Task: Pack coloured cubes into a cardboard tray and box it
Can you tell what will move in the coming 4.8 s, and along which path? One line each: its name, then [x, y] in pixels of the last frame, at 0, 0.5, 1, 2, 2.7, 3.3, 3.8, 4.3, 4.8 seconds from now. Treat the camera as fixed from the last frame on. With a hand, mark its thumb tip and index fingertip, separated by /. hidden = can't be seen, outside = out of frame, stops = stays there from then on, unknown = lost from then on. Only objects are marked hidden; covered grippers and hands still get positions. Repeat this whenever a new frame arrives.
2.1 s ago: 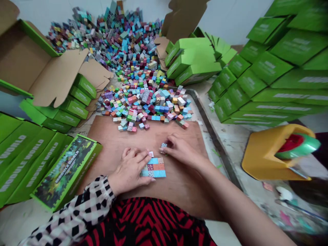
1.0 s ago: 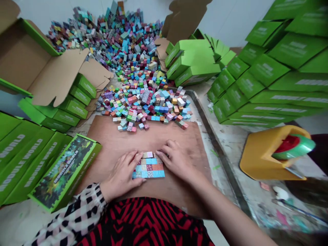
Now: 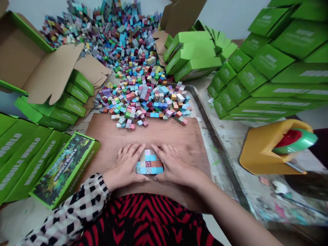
flat slab of multicoloured cubes: [149, 163] [143, 164] [138, 164] [146, 162] stops
left hand: [146, 179]/[144, 147] [131, 162]/[131, 145] [124, 159]/[126, 144] [163, 181]/[172, 179] [125, 154]/[126, 145] [121, 153]/[125, 146] [125, 154]/[126, 145] [132, 116]/[127, 103] [134, 115]/[131, 105]
right hand: [156, 176]/[151, 146] [141, 176]/[139, 153] [138, 181]/[139, 154] [191, 173]/[182, 161] [184, 176]/[182, 164] [179, 176]/[178, 163] [179, 181]/[173, 170] [180, 183]/[174, 172] [181, 184]/[174, 174]

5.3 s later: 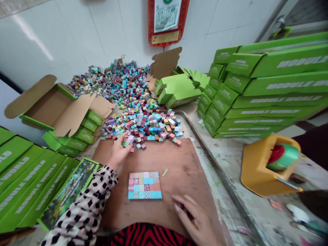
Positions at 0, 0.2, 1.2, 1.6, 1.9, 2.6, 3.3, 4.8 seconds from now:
flat slab of multicoloured cubes: [145, 186] [145, 186] [143, 193] [143, 196] [145, 196] [145, 191] [146, 191] [150, 190]
pink, white and green cube block: [128, 141] [141, 157] [142, 164] [142, 164] [143, 166] [164, 187] [160, 186] [159, 184]
left hand: [129, 145]/[128, 133] [139, 163]/[143, 148] [133, 206]/[136, 178] [137, 216]/[137, 181] [143, 211]/[144, 182] [149, 205]/[147, 175] [148, 204]/[148, 176] [154, 202]/[153, 176]
right hand: [177, 207]/[172, 198] [177, 206]/[171, 198] [155, 205]/[147, 179] [150, 174]/[143, 161] [144, 171]/[142, 166] [169, 197]/[157, 175] [162, 197]/[155, 182] [156, 188]/[156, 166]

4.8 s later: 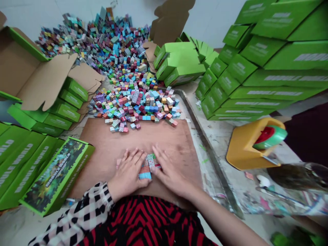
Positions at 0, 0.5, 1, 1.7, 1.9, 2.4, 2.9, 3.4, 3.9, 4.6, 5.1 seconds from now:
flat slab of multicoloured cubes: [145, 168] [146, 167] [146, 167] [146, 167] [146, 167] [146, 167] [146, 167] [137, 168] [138, 171] [132, 172] [139, 171]
short orange and green cube strip: [173, 122] [172, 140] [171, 160] [170, 151] [169, 152] stops
green and red cube pair: hidden hidden hidden hidden [177, 151] [166, 180] [156, 174] hidden hidden hidden hidden
left hand: [147, 178]/[147, 154] [148, 180]/[147, 154] [148, 179]/[147, 153] [148, 182]/[149, 157] [145, 178]/[148, 158] [145, 178]/[148, 158] [146, 180]/[148, 157] [128, 183]/[126, 155] [128, 185]/[128, 157] [128, 183]/[129, 162] [124, 184]/[121, 160]

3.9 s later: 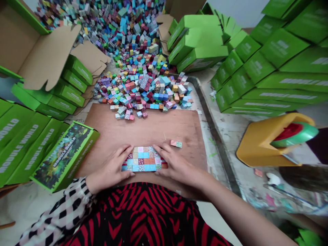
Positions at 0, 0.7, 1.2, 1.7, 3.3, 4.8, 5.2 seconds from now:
flat slab of multicoloured cubes: [144, 159] [138, 160] [145, 159] [144, 159] hidden [173, 156] [173, 156]
left hand: [132, 172]/[134, 146] [133, 170]/[135, 150] [128, 170]/[126, 148] [128, 172]/[130, 148] [114, 127]/[114, 116] [123, 119]/[124, 112] [118, 136]/[118, 128]
right hand: [158, 172]/[151, 145] [138, 171]/[136, 150] [176, 147]/[169, 139] [161, 165]/[159, 140] unknown

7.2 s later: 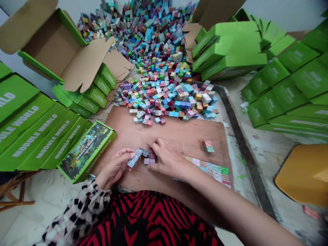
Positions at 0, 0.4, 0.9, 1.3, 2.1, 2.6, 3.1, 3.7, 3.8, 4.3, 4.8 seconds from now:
grey-blue speckled cube group: [136, 156] [132, 153] [131, 146] [136, 150] stops
small maroon patterned cube piece: [162, 122] [162, 122] [162, 122] [162, 122] [162, 122] [162, 122] [162, 122] [163, 124] [163, 126] [163, 132] [161, 136]
left hand: [136, 153]/[135, 152] [132, 148]/[134, 148] [131, 145]/[127, 142] [134, 148]/[133, 140] [137, 161]/[137, 140] [135, 156]/[139, 140] [136, 158]/[138, 139] [142, 155]/[139, 138] stops
right hand: [149, 166]/[148, 150] [144, 154]/[140, 152] [138, 149]/[140, 148] [141, 154]/[140, 151] [140, 154]/[141, 151] [143, 155]/[142, 152] [144, 154]/[142, 147] [160, 128]/[164, 127] [160, 131]/[165, 127] [162, 138]/[161, 131] [158, 141]/[159, 137]

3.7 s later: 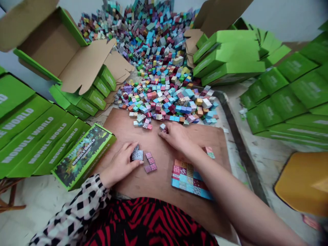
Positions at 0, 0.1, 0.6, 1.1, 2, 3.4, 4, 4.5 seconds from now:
small maroon patterned cube piece: [163, 128] [164, 131] [163, 137] [161, 141] [151, 141] [156, 143] stops
left hand: [142, 161]/[139, 142] [141, 161]/[139, 142] [141, 162]/[141, 143] [141, 162]/[141, 144] [142, 163]/[140, 144] [140, 162]/[144, 149] [134, 159]/[142, 144] [135, 162]/[145, 146]
right hand: [160, 132]/[164, 131] [160, 136]/[165, 132] [162, 143]/[161, 136] [158, 146]/[159, 142] [146, 146]/[147, 140] [160, 145]/[158, 143] [152, 167]/[147, 161] [151, 166]/[151, 159]

